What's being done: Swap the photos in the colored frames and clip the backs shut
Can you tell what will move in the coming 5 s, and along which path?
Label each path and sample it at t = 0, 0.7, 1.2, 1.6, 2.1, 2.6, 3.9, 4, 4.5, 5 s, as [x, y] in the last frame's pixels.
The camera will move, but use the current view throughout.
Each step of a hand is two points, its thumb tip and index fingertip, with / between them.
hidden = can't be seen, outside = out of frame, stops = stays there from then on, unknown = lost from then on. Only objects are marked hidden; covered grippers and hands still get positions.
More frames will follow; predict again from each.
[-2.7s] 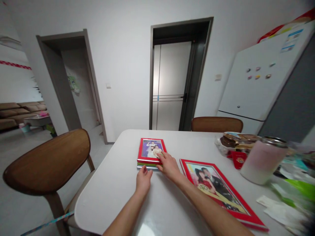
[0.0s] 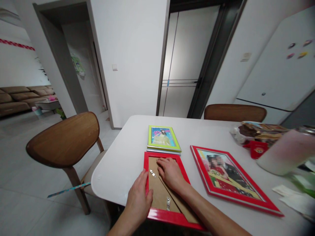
red picture frame: [167, 187] [169, 186] [174, 193] [170, 186] [175, 185] stops
brown backing board of red frame: [166, 187] [167, 186] [164, 179] [125, 177] [122, 178] stops
purple wedding couple photo: hidden hidden hidden [170, 184] [174, 182] [149, 166] [153, 155] [156, 161] [182, 182] [176, 181]
left hand: [149, 189]/[149, 171] [150, 190]/[149, 172] [151, 176]/[146, 162] [117, 173]/[114, 164] [150, 188]/[146, 167] [147, 185]/[146, 164] [148, 177]/[149, 161] [150, 173]/[150, 161] [164, 204]/[162, 179] [169, 211]/[169, 188]
right hand: [159, 166]/[156, 162] [170, 198]/[165, 184] [171, 185]/[165, 173] [185, 180]/[186, 167] [190, 177]/[191, 162] [190, 174]/[191, 160] [164, 162]/[166, 153] [168, 166]/[167, 162] [190, 171]/[184, 161] [182, 170]/[183, 169]

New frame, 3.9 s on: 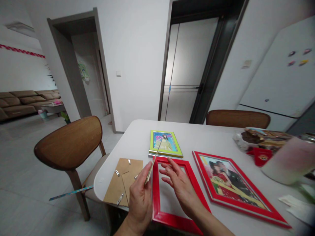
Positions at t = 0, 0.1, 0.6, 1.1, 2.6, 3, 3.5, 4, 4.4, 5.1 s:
brown backing board of red frame: [124, 182] [124, 182] [124, 182] [124, 182] [177, 187] [179, 188] [178, 186] [176, 186] [174, 187] [176, 192]
purple wedding couple photo: [155, 159] [158, 165] [184, 188] [178, 188] hidden hidden hidden hidden hidden hidden
left hand: [150, 181]/[152, 165] [152, 177]/[152, 165] [166, 209]/[164, 184] [171, 217]/[171, 193] [172, 211]/[172, 198] [182, 234]/[175, 207] [181, 233]/[174, 212] [179, 234]/[173, 211] outside/[171, 211] outside/[172, 207]
right hand: [166, 166]/[167, 158] [170, 171]/[169, 167] [192, 177]/[186, 167] [184, 175]/[185, 175] [195, 213]/[189, 197] [191, 187]/[187, 181] [188, 214]/[177, 205] [176, 195]/[167, 184] [168, 186]/[159, 183] [176, 160]/[175, 163]

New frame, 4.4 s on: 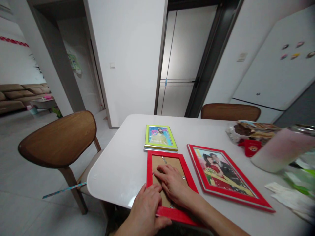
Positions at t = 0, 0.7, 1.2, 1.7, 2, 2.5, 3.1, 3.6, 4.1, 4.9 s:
red picture frame: [169, 183] [170, 185] [191, 168] [226, 166] [223, 167] [225, 169] stops
brown backing board of red frame: [169, 181] [170, 185] [187, 160] hidden hidden hidden hidden hidden hidden hidden
green picture frame: [160, 137] [160, 137] [160, 137] [160, 137] [160, 137] [160, 135] [157, 159] [163, 183] stops
photo of woman in yellow dress: [160, 136] [160, 136] [160, 136] [160, 136] [160, 136] [160, 134] [159, 158] hidden hidden hidden
left hand: [171, 228]/[166, 204] [170, 227]/[166, 200] [191, 206]/[182, 194] [219, 187]/[211, 165] [213, 187]/[210, 169] [159, 158]/[153, 150] [154, 168]/[149, 157] [187, 231]/[191, 203] [163, 223]/[157, 187] [158, 223]/[155, 204]
right hand: [162, 180]/[153, 177] [171, 153]/[170, 157] [183, 173]/[173, 171] [243, 164]/[239, 157] [241, 167]/[236, 160] [163, 151]/[161, 142] [161, 172]/[161, 157] [181, 182]/[181, 164] [181, 183]/[176, 172] [169, 188]/[163, 181]

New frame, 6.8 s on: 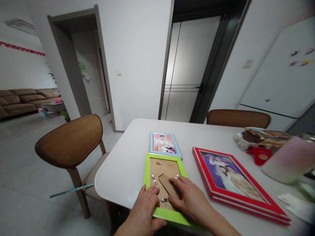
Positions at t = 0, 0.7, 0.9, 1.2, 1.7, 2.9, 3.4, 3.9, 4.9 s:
brown backing board of green frame: [167, 185] [140, 175] [128, 177] stops
photo of woman in yellow dress: hidden [169, 185] [169, 185] [172, 187] [164, 170] [145, 181] [153, 160] [178, 186] [173, 188]
left hand: [163, 229]/[162, 209] [130, 175]/[127, 167] [119, 177]/[117, 168] [121, 178]/[120, 166] [165, 195]/[170, 173] [140, 210]/[148, 188] [148, 180]/[148, 166] [161, 207]/[159, 183] [112, 202]/[117, 182]
right hand: [171, 195]/[169, 180] [182, 180]/[181, 171] [187, 185]/[184, 171] [189, 181]/[189, 165] [185, 177]/[189, 160] [160, 179]/[162, 165] [164, 167]/[164, 159] [186, 178]/[179, 167] [128, 205]/[129, 184]

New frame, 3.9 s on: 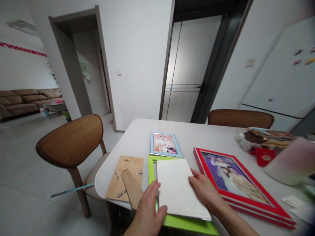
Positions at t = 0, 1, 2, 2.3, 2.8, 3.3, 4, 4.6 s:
brown backing board of green frame: [127, 178] [127, 179] [172, 185] [171, 186] [172, 185] [172, 185] [170, 186] [173, 190]
left hand: [162, 208]/[159, 184] [112, 202]/[117, 183] [165, 211]/[166, 199] [170, 233]/[163, 202] [168, 234]/[162, 206] [168, 234]/[161, 207] [167, 234]/[161, 209] outside/[161, 204]
right hand: [187, 179]/[180, 167] [128, 206]/[129, 184] [188, 206]/[180, 193] [187, 185]/[181, 178] [185, 194]/[177, 185] [180, 216]/[168, 206] [160, 185]/[155, 182] [164, 162]/[166, 164]

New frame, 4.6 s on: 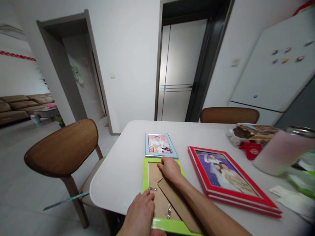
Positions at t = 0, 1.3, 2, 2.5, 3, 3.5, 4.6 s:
green picture frame: [168, 193] [231, 158] [226, 169] stops
photo of woman in yellow dress: hidden [231, 156] [226, 168] stops
light blue picture frame: [160, 145] [160, 145] [160, 143] [158, 181] [150, 173] [157, 184] [161, 185]
left hand: outside/[158, 206] [226, 176]/[205, 157] [175, 162]/[170, 149] [169, 214]/[169, 198] [147, 183]/[136, 166] [143, 211]/[139, 188] [152, 220]/[153, 210]
right hand: [160, 163]/[162, 165] [260, 167]/[254, 151] [204, 164]/[197, 155] [182, 175]/[181, 164] [164, 180]/[163, 164] [165, 200]/[157, 186] [147, 178]/[147, 180]

